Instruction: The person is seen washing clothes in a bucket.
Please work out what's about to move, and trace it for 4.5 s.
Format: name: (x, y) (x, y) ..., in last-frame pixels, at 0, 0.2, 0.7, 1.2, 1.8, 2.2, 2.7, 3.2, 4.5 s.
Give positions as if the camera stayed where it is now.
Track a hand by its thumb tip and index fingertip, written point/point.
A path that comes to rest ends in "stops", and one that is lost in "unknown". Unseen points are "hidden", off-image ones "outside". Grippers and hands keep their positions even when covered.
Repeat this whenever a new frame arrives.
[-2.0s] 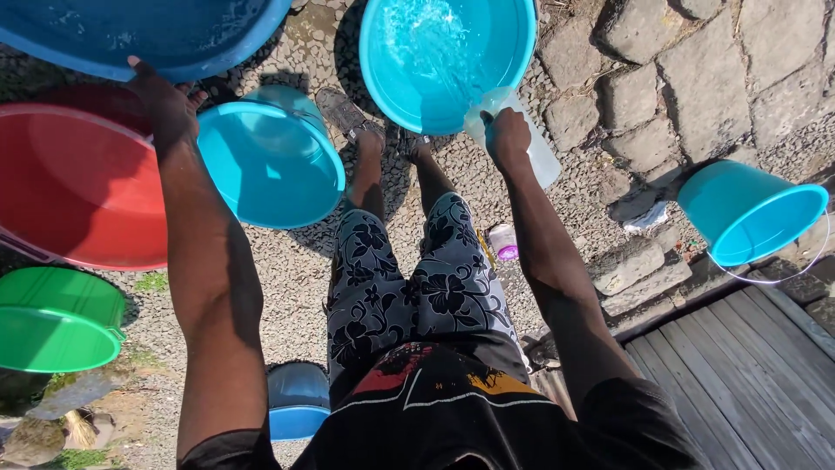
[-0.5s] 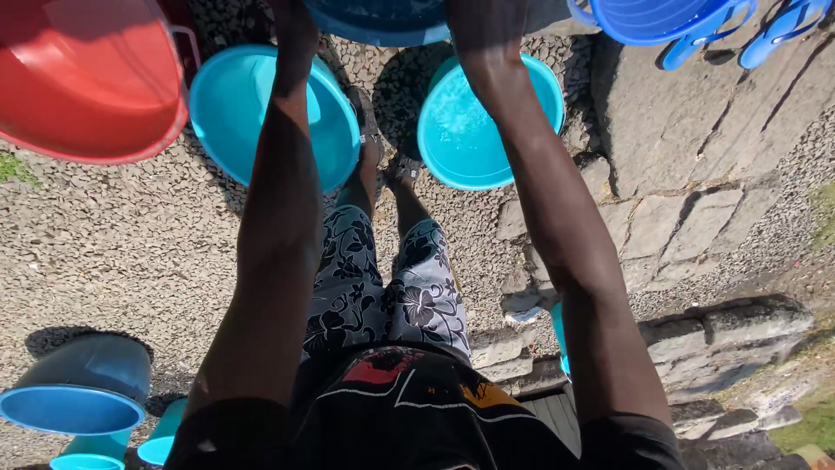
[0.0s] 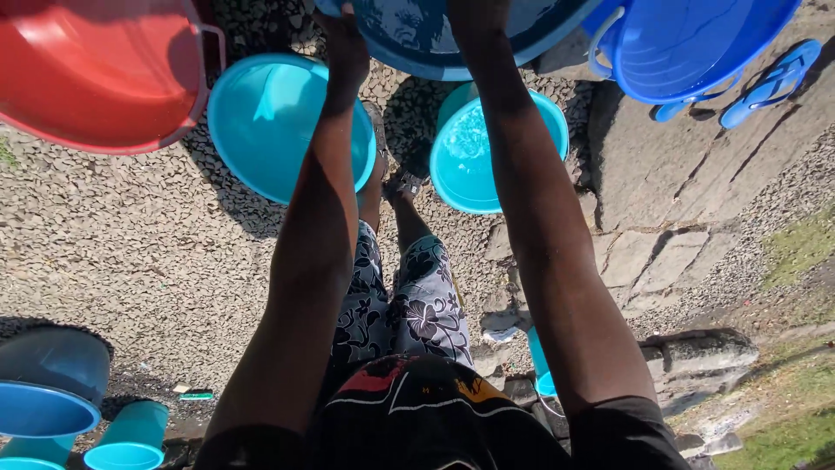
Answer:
turquoise bucket with wire handle: (485, 149) (485, 149) (485, 149) (485, 149) (485, 149) (482, 143) (473, 142) (482, 164) (231, 445)
left hand: (355, 11)/outside (349, 11)/outside (320, 7)/outside outside (416, 173)/(412, 167) (417, 161)/(411, 156) (412, 136)/(406, 123) (410, 158)/(399, 156) outside

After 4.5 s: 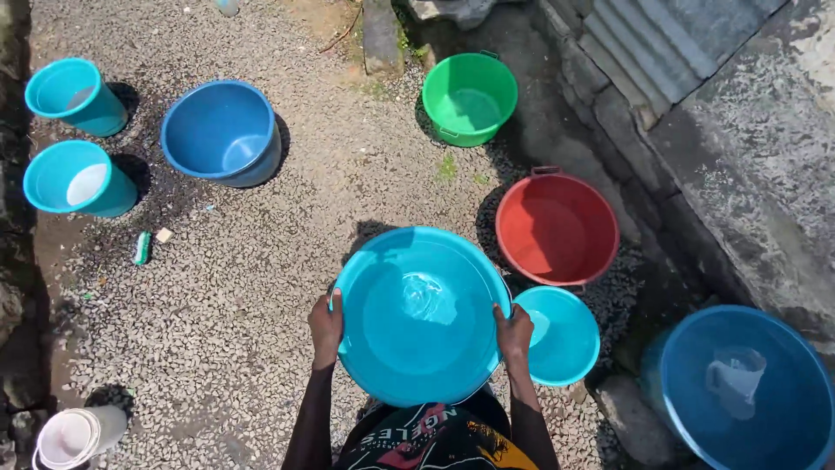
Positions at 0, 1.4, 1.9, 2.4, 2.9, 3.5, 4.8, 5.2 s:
turquoise bucket with wire handle: (420, 316) (274, 9) outside outside outside outside stops
left hand: (337, 291)/(337, 302) outside/(208, 19) outside outside outside outside outside outside
right hand: (495, 306)/(506, 315) (332, 3)/(336, 13) outside outside outside outside (325, 20)/(326, 21) (306, 38)/(307, 43)

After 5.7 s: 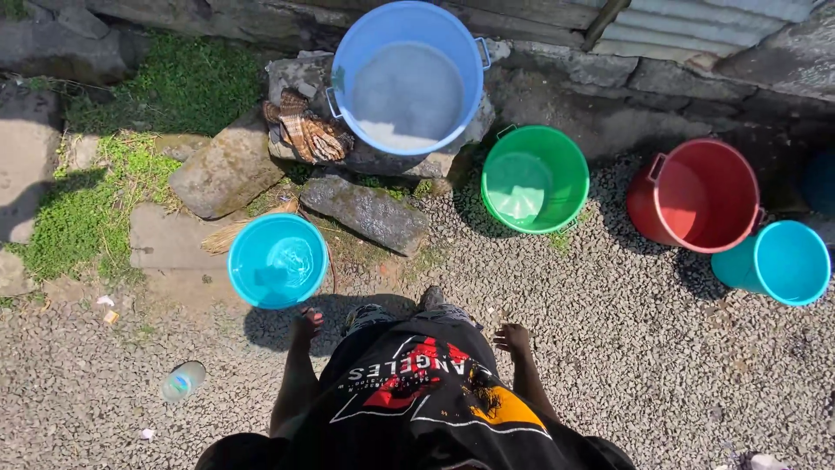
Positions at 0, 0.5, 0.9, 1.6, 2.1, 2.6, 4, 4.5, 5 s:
light blue tub with handles: (407, 78) (407, 78) (407, 78) (407, 78) (410, 73) (410, 90) (445, 358) (360, 405) (240, 462)
left hand: (315, 300)/(316, 299) (329, 288)/(329, 287) (321, 264)/(320, 264) (338, 131)/(338, 139) (332, 101)/(331, 109) (343, 131)/(348, 144) (489, 446)/(495, 440) outside/(432, 459) outside
right hand: (504, 321)/(499, 322) (510, 290)/(506, 292) (504, 244)/(503, 247) (495, 82)/(509, 78) (483, 32)/(483, 51) (474, 36)/(482, 49) (366, 296)/(383, 280) (279, 347)/(289, 333) (168, 399)/(184, 380)

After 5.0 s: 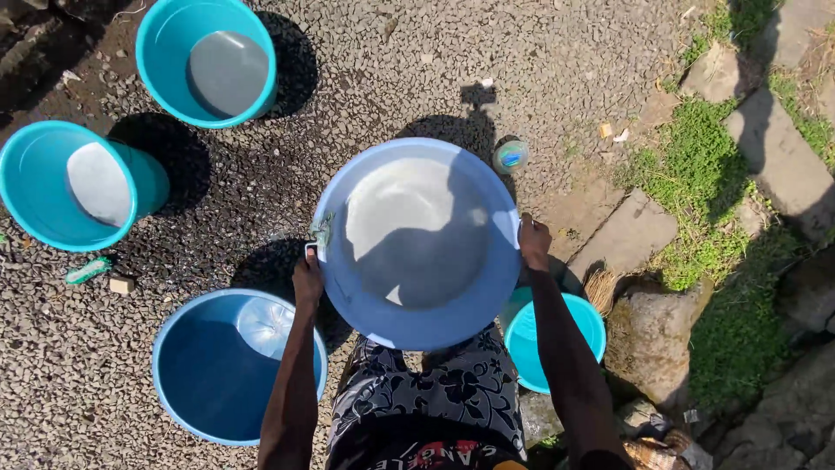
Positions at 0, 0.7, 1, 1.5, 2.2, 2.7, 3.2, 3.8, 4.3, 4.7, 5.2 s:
turquoise bucket with wire handle: (558, 339) (558, 339) (558, 339) (558, 339) (558, 339) (558, 339) (558, 339) (558, 339) (558, 339) (558, 339) (543, 330)
light blue tub with handles: (416, 243) (386, 148) (389, 146) (408, 137) stops
left hand: (308, 245)/(308, 257) (316, 172)/(315, 182) (319, 176)/(317, 179) (326, 180)/(311, 179) (358, 175)/(343, 169) (440, 140)/(437, 132) (491, 227)/(489, 217) (490, 262)/(487, 243) (545, 273)/(538, 261) (554, 285)/(557, 276) (548, 280)/(539, 272)
right hand: (523, 211)/(525, 228) (476, 136)/(475, 149) (464, 122)/(462, 133) (461, 147)/(470, 143) (519, 263)/(521, 264) (453, 390)/(446, 391) (400, 438)/(393, 434) (470, 445)/(463, 445) (516, 401)/(510, 404) (544, 374)/(549, 392) (525, 371)/(526, 377)

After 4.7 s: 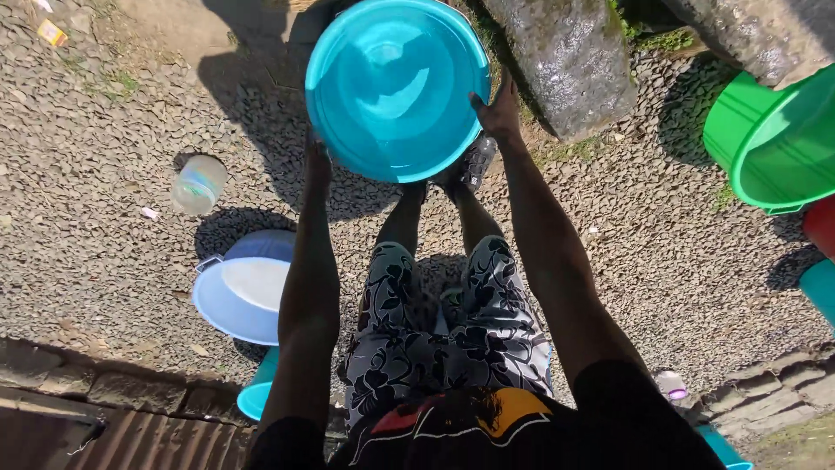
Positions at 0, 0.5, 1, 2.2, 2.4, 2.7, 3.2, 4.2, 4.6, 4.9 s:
turquoise bucket with wire handle: (398, 89) (401, 98) (475, 216) outside outside outside outside stops
left hand: (318, 138)/(307, 118) (320, 132)/(317, 136) (376, 191)/(364, 198) outside outside outside outside (606, 87)/(575, 65) (578, 158)/(560, 146) (558, 179)/(540, 165)
right hand: (468, 94)/(504, 63) (476, 102)/(488, 92) (552, 241)/(560, 230) outside outside outside outside outside outside outside

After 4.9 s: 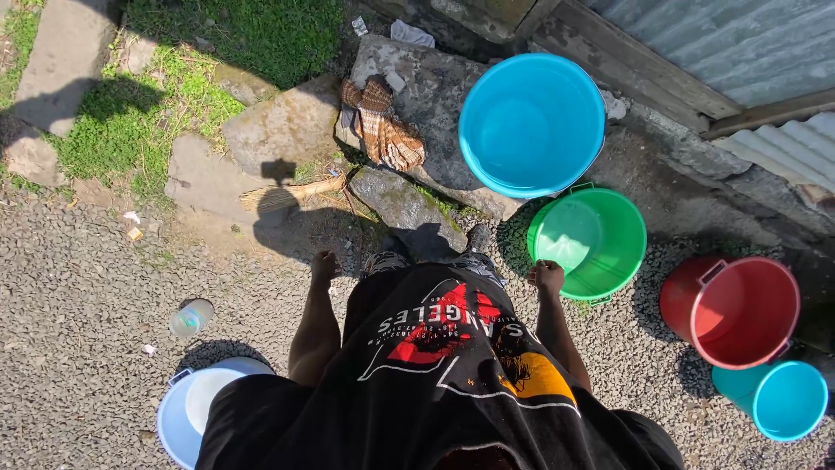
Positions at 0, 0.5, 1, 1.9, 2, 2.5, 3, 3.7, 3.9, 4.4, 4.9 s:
brown and white knitted cloth: (382, 125) (382, 125) (382, 125) (382, 125) (382, 125) (382, 125) (382, 125) (382, 134) (383, 138) (428, 144) (533, 116)
left hand: (337, 243)/(337, 243) (343, 225)/(342, 226) (354, 231)/(354, 231) (362, 228)/(358, 228) (363, 223)/(361, 223) (347, 209)/(345, 209) (377, 171)/(345, 164) (382, 156)/(368, 143) (383, 167)/(373, 150) (419, 182)/(411, 156) (520, 139)/(510, 96)
right hand: (540, 259)/(537, 261) (546, 246)/(544, 247) (540, 236)/(538, 238) (466, 207)/(465, 206) (460, 210)/(458, 206) (430, 215)/(430, 216) (395, 153)/(420, 133) (395, 152)/(403, 142) (400, 164)/(406, 152) (447, 189)/(457, 169) (546, 162)/(558, 151)

